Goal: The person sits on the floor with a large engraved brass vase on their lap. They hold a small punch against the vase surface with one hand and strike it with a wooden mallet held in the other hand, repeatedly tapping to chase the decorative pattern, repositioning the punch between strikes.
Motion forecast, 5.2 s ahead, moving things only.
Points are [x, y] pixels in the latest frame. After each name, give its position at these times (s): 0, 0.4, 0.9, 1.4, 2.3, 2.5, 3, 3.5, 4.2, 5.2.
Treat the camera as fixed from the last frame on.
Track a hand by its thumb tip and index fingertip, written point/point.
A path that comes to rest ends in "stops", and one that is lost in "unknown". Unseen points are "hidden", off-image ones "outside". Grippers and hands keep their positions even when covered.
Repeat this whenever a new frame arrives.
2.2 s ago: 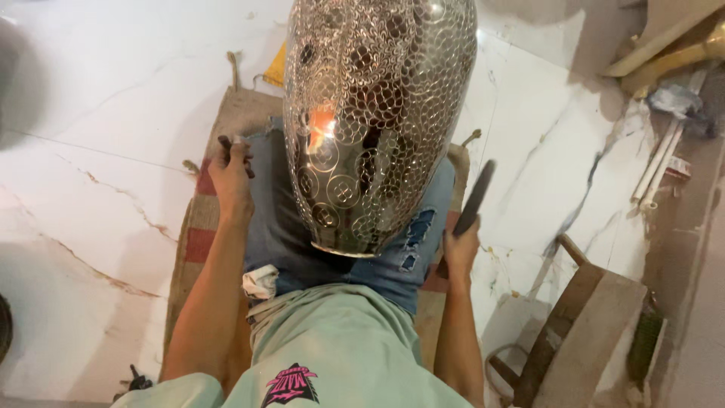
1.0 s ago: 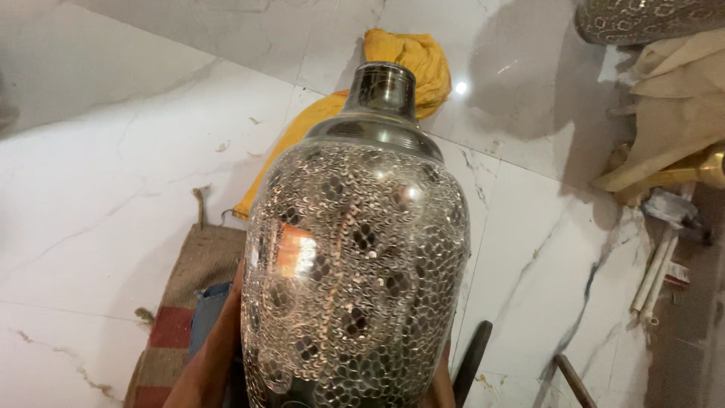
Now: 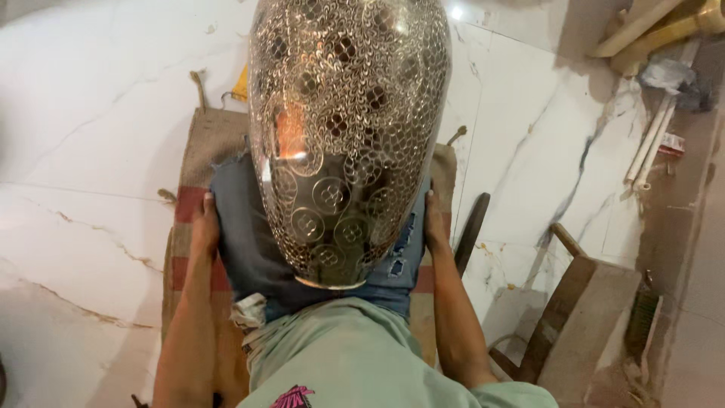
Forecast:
small dark metal punch: hidden hidden [164, 175] [247, 135] [313, 154] [320, 145] [372, 132] [331, 136] [307, 173] [380, 151]
flat dark wooden mallet stick: [470, 236] [470, 236] [465, 243] [502, 216] [384, 88] [370, 103] [481, 101] [448, 148] [326, 154] [503, 126]
left hand: [209, 171]/[209, 173] [247, 190]/[193, 175] [154, 139]/[135, 144] [275, 139]/[258, 132] [338, 150]/[321, 135] [343, 151]/[328, 140] [377, 156]/[378, 139] [355, 155]/[338, 116] [334, 168]/[315, 163] [377, 174]/[386, 152]
right hand: [430, 177]/[429, 159] [449, 224]/[460, 208] [441, 261]/[470, 251] [454, 235]/[470, 228] [427, 133]/[375, 64] [460, 124]/[371, 92] [467, 167]/[475, 107] [461, 188]/[468, 130] [402, 166]/[299, 143] [465, 187]/[490, 132]

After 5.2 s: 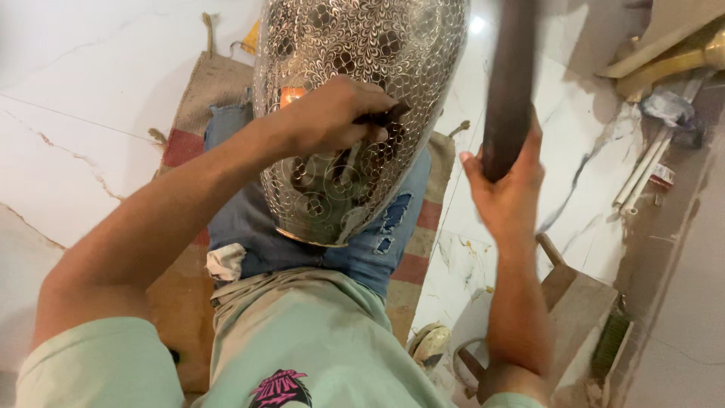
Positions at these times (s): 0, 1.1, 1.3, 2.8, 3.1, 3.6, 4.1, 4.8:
small dark metal punch: [386, 114] [329, 97] [310, 131] [364, 95] [368, 98] [316, 113] [359, 102] [405, 119]
flat dark wooden mallet stick: [509, 108] [441, 62] [441, 107] [459, 155] [525, 111] [398, 77] [467, 95] [458, 165]
left hand: [380, 137]/[392, 118] [347, 117]/[338, 89] [338, 123]/[320, 114] [368, 124]/[378, 79] [366, 127]/[380, 95] [342, 124]/[328, 101] [365, 129]/[366, 95] [390, 141]/[417, 119]
right hand: [464, 164]/[497, 105] [460, 102]/[414, 10] [439, 111]/[347, 59] [440, 201]/[478, 149] [469, 157]/[513, 84] [469, 111]/[384, 46] [487, 149]/[470, 59] [448, 195]/[504, 168]

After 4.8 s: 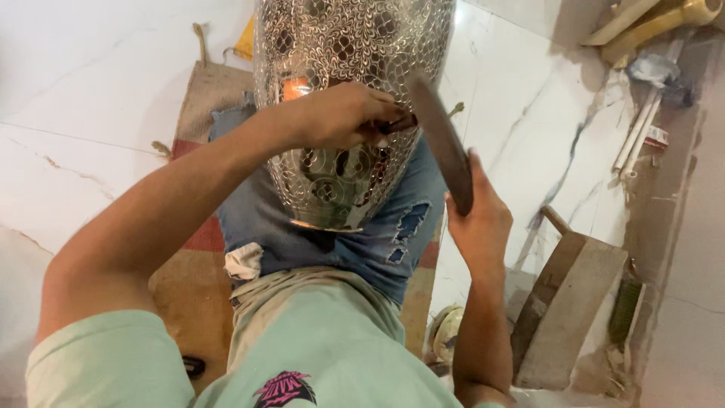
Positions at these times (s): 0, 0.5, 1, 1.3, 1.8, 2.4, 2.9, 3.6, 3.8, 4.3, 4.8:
small dark metal punch: [395, 124] [382, 107] [380, 108] [346, 105] [330, 121] [386, 132] [374, 108] [340, 120] [325, 141] [345, 128] [392, 140]
flat dark wooden mallet stick: [449, 159] [455, 158] [491, 101] [454, 89] [432, 97] [491, 134] [449, 171] [448, 124] [389, 110] [430, 106] [467, 155]
left hand: [384, 144]/[406, 122] [382, 130]/[391, 96] [378, 131]/[388, 101] [359, 122]/[351, 95] [349, 127]/[335, 108] [385, 152]/[404, 127] [379, 137]/[386, 104] [355, 133]/[346, 110] [350, 140]/[334, 128] [359, 139]/[354, 116] [387, 158]/[408, 134]
right hand: [442, 188]/[490, 157] [439, 198]/[472, 148] [468, 148]/[481, 79] [473, 111]/[420, 48] [436, 109]/[363, 56] [449, 181]/[481, 135] [444, 207]/[471, 161] [452, 138]/[405, 69] [437, 129]/[356, 80] [474, 137]/[432, 82] [456, 191]/[493, 143]

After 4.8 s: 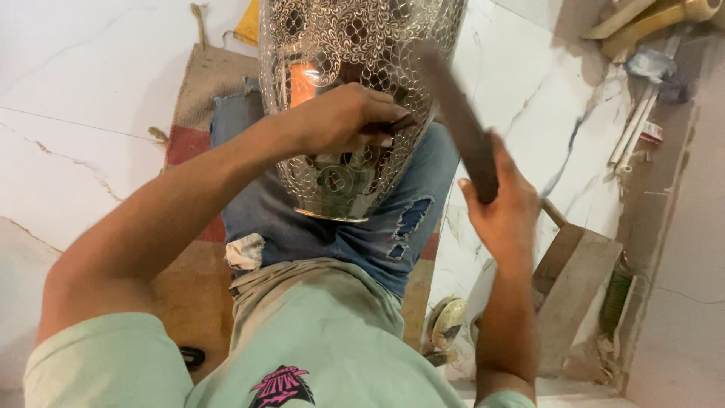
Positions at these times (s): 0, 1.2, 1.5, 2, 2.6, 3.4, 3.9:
small dark metal punch: [393, 125] [357, 80] [306, 108] [337, 80] [400, 127] [365, 93] [312, 131]
flat dark wooden mallet stick: [470, 142] [472, 81] [436, 70] [466, 30] [527, 161] [472, 80] [415, 101]
left hand: [388, 144]/[409, 119] [364, 101]/[363, 62] [336, 108]/[317, 86] [355, 97]/[346, 61] [387, 148]/[415, 122] [367, 118]/[376, 81] [339, 128]/[319, 114]
right hand: [458, 179]/[498, 129] [487, 116]/[462, 21] [444, 84]/outside [495, 72]/outside [461, 192]/[533, 147] [474, 137]/[482, 59] [427, 112]/[322, 70]

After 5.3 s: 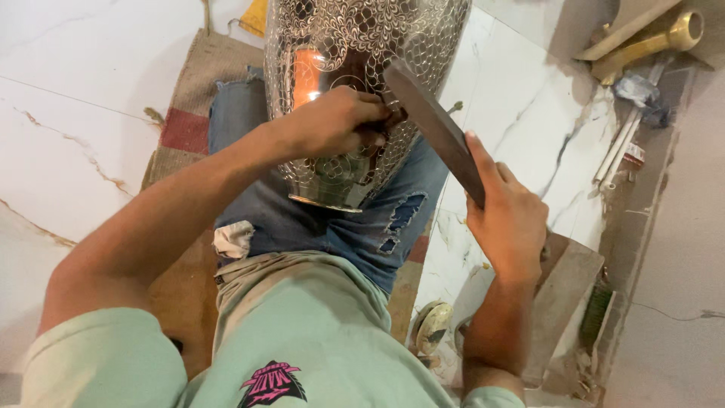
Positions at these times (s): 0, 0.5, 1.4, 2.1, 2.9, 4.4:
small dark metal punch: [387, 120] [347, 96] [315, 114] [221, 85] [408, 146] [325, 121]
flat dark wooden mallet stick: [459, 159] [450, 156] [363, 78] [394, 119] [405, 205] [458, 141]
left hand: [379, 142]/[389, 121] [362, 117]/[357, 73] [335, 120]/[326, 104] [238, 79]/[220, 71] [392, 167]/[422, 146] [346, 130]/[333, 109]
right hand: [464, 182]/[495, 133] [440, 198]/[474, 142] [433, 112]/[344, 52] [436, 168]/[426, 105] [390, 239]/[424, 209] [482, 174]/[457, 107]

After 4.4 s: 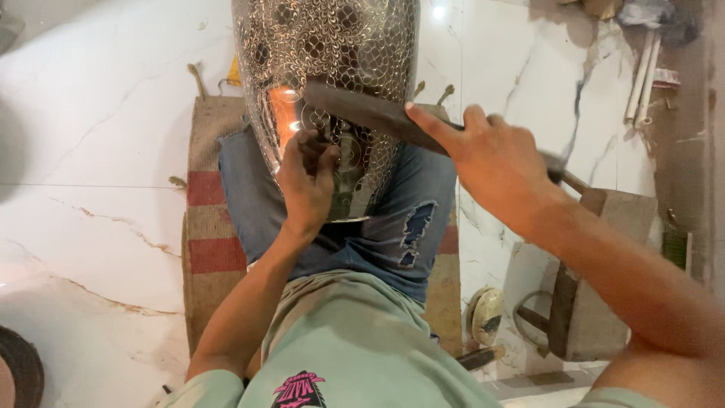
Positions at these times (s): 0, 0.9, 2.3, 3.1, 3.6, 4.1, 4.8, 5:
small dark metal punch: [313, 147] [370, 154] [381, 152] [303, 160] [302, 145] [346, 141] [373, 146] [374, 148]
flat dark wooden mallet stick: [428, 130] [476, 161] [436, 182] [393, 134] [406, 127] [417, 150] [407, 194] [467, 183]
left hand: [333, 149]/[317, 134] [360, 171]/[384, 148] [369, 168]/[391, 149] [324, 157]/[306, 144] [319, 151]/[308, 141] [345, 157]/[352, 136] [357, 162]/[381, 145] [360, 167]/[383, 148]
right hand: [462, 153]/[416, 102] [433, 209]/[461, 188] [420, 217]/[455, 179] [441, 170]/[394, 116] [413, 136]/[335, 92] [434, 182]/[433, 134] [405, 225]/[430, 182] [421, 214]/[463, 180]

